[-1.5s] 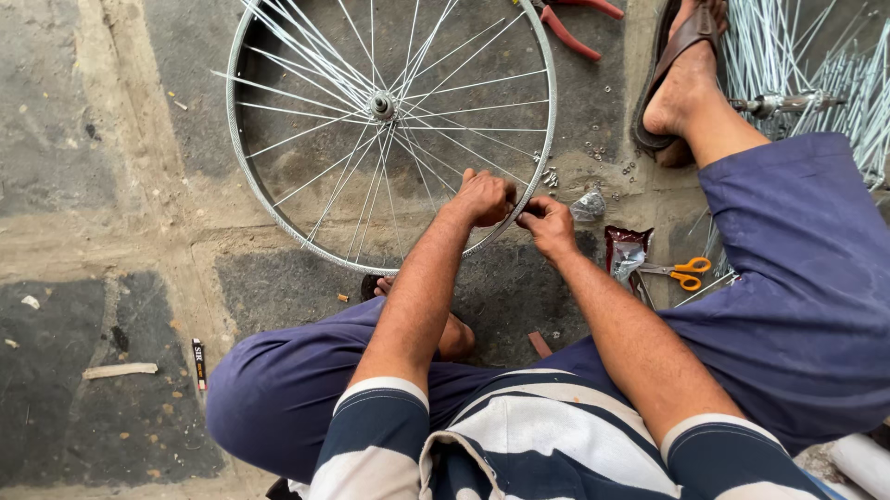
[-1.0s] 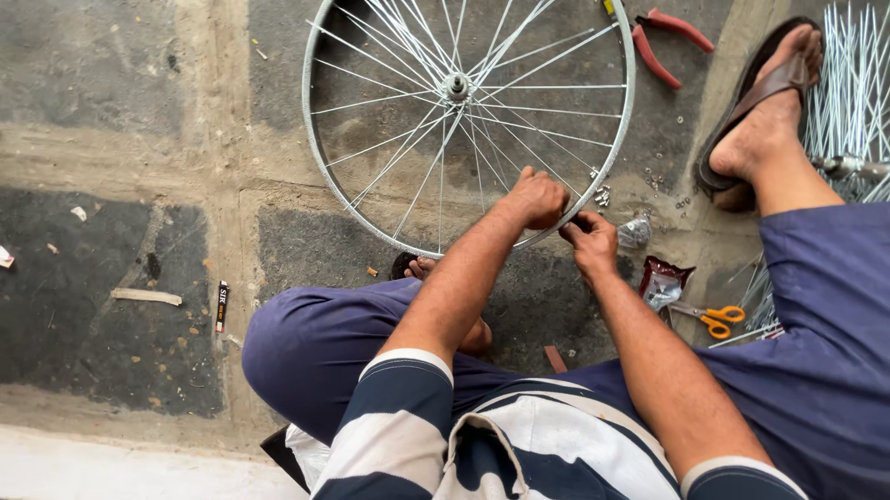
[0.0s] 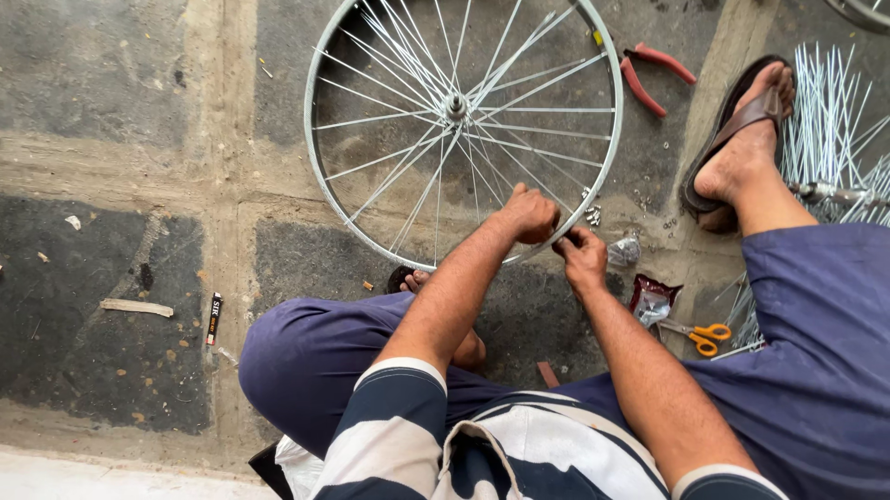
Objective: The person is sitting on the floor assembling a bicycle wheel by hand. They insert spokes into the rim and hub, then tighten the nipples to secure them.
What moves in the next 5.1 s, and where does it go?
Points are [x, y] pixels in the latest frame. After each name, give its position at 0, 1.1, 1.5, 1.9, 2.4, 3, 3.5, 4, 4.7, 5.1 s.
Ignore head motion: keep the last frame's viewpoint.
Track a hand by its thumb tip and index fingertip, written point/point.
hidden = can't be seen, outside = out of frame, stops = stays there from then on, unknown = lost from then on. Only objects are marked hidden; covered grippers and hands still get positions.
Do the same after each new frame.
silver spoked bicycle wheel: [458, 110] [454, 106] [453, 106] [455, 109] [455, 107] [459, 107] [456, 104] [462, 88] [482, 88] [453, 103]
left hand: [552, 230]/[547, 229] [549, 225]/[548, 226] [555, 221]/[547, 226] [552, 229]/[552, 227] [553, 220]/[549, 221] [553, 227]/[553, 224] [548, 225]/[548, 216] [564, 208]/[554, 202] [551, 214]/[536, 215] [537, 210]/[515, 211]
right hand: [559, 238]/[558, 230] [557, 236]/[559, 228] [557, 237]/[559, 229] [556, 239]/[559, 229] [557, 237]/[561, 229] [562, 239]/[565, 229] [559, 234]/[562, 221] [570, 225]/[567, 217] [567, 210]/[618, 170] [587, 199]/[602, 183]

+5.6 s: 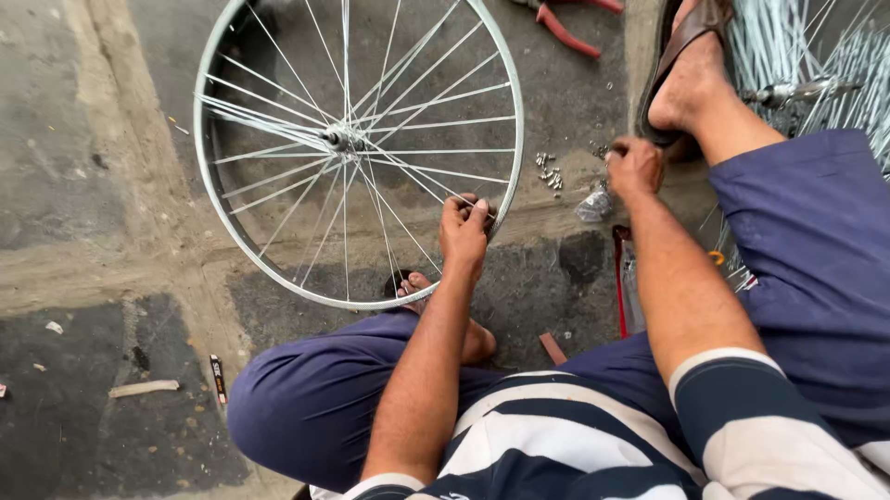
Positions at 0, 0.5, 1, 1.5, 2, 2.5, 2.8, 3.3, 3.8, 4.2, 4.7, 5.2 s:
silver spoked bicycle wheel: [345, 140] [356, 148] [355, 149] [352, 141] [350, 144] [348, 146] [347, 144] [350, 143] [357, 148] [365, 156] [366, 158] [356, 140]
left hand: [480, 201]/[473, 197] [486, 217]/[478, 212] [489, 215]/[482, 210] [492, 219]/[483, 209] [503, 208]/[504, 202] [505, 214]/[504, 206] [504, 214]/[505, 204] [506, 212]/[509, 202] [501, 207]/[500, 202] [497, 204]/[490, 203] [497, 205]/[491, 205] [506, 212]/[490, 201]
right hand: [608, 153]/[613, 142] [605, 143]/[609, 135] [565, 171]/[568, 168] [557, 179]/[570, 185] [504, 209]/[504, 208] [509, 213]/[521, 205] [505, 211]/[503, 205] [500, 218]/[497, 213] [512, 221]/[509, 209] [518, 226]/[529, 215] [515, 226]/[527, 218] [518, 227]/[515, 216]

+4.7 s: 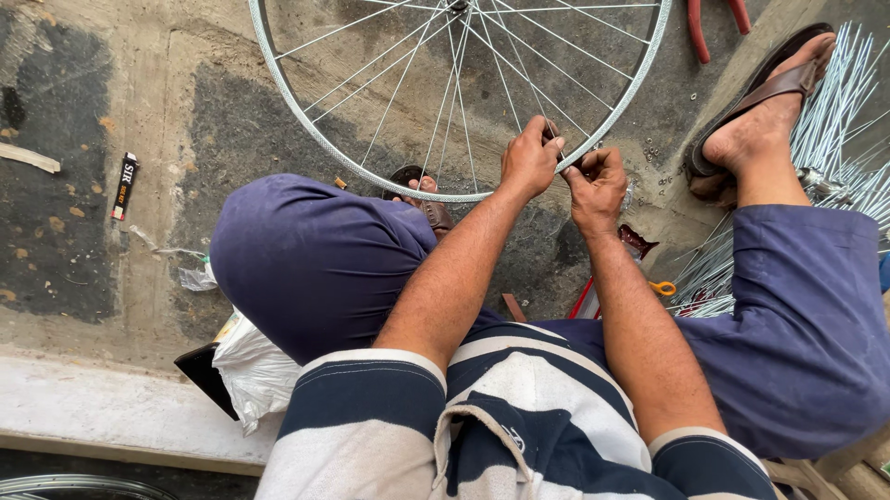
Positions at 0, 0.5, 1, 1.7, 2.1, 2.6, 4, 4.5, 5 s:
silver spoked bicycle wheel: [458, 14] outside outside outside outside outside outside outside [462, 1]
left hand: [562, 139]/[553, 136] [559, 151]/[546, 133] [561, 150]/[546, 130] [558, 148]/[543, 126] [565, 151]/[551, 125] [556, 143]/[540, 128] [561, 144]/[541, 128] [436, 21]/[444, 28] [393, 5]/[375, 2]
right hand: [567, 167]/[586, 163] [565, 170]/[567, 158] [562, 168]/[564, 157] [563, 167]/[565, 157] [562, 168]/[564, 159] [560, 171]/[564, 162] [559, 164]/[573, 156] [555, 150]/[581, 140] [538, 157]/[581, 136]

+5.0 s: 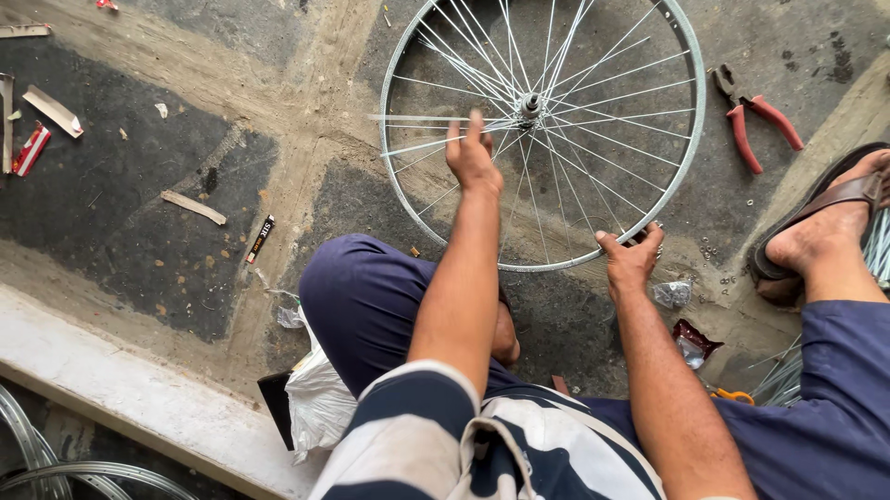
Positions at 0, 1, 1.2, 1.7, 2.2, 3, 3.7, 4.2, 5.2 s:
silver spoked bicycle wheel: [531, 112] [525, 113] [513, 117] [523, 109] [519, 112] [517, 116] [514, 151] [531, 163] [521, 167]
left hand: [475, 116]/[464, 114] [587, 239]/[575, 231] [594, 235]/[584, 228] [601, 229]/[593, 224] [598, 229]/[590, 223] [598, 231]/[587, 227] [599, 228]/[589, 221] [611, 231]/[604, 226] [603, 235]/[595, 232]
right hand: [598, 237]/[642, 221] [621, 223]/[655, 196] [666, 218]/[679, 204] [697, 261]/[703, 256] [682, 251]/[680, 243] [652, 238]/[651, 237] [667, 251]/[667, 244] [558, 301]/[549, 285] [579, 278]/[574, 282]

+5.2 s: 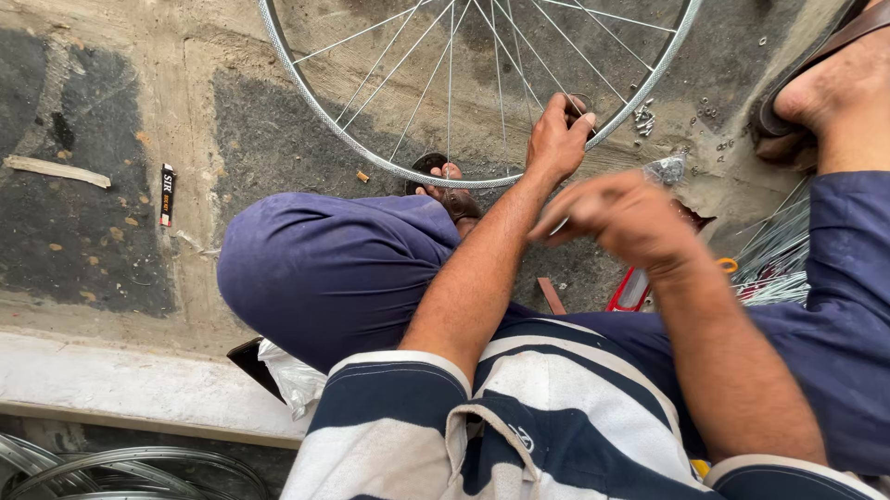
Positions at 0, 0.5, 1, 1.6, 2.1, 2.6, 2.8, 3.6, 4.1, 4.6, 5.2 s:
silver spoked bicycle wheel: [476, 31] [475, 30] [472, 28] outside outside outside outside outside outside stops
left hand: [589, 115]/[578, 111] [589, 119]/[577, 114] [585, 120]/[574, 116] [587, 118]/[575, 106] [594, 114]/[582, 105] [601, 107]/[590, 100] [604, 101]/[593, 95] [602, 110]/[592, 105] [596, 124]/[581, 100] stops
right hand: [578, 201]/[569, 203] [563, 193]/[563, 189] [631, 115]/[648, 99] [666, 97]/[670, 87] [649, 89]/[654, 87] [646, 133]/[648, 123] [625, 145]/[628, 136] [614, 137]/[635, 126] [604, 139]/[607, 127] stops

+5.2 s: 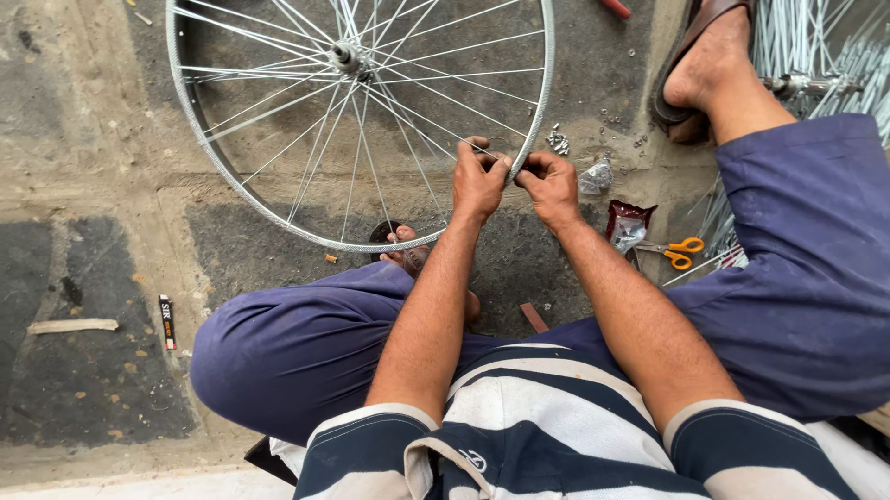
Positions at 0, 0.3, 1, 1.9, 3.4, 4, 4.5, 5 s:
silver spoked bicycle wheel: [352, 62] [351, 66] [345, 59] [343, 59] [357, 37] [354, 0] [366, 6] [359, 27]
left hand: [506, 159]/[483, 143] [505, 160]/[485, 143] [500, 154]/[498, 160] [499, 158]/[495, 163] [510, 147]/[508, 136] [520, 121]/[514, 120] [530, 116]/[525, 115] [510, 129]/[508, 122]
right hand: [517, 171]/[516, 164] [516, 173]/[516, 165] [511, 170]/[510, 160] [510, 172]/[509, 165] [522, 154]/[524, 138] [527, 132]/[527, 124] [538, 127]/[536, 118] [525, 146]/[528, 127]

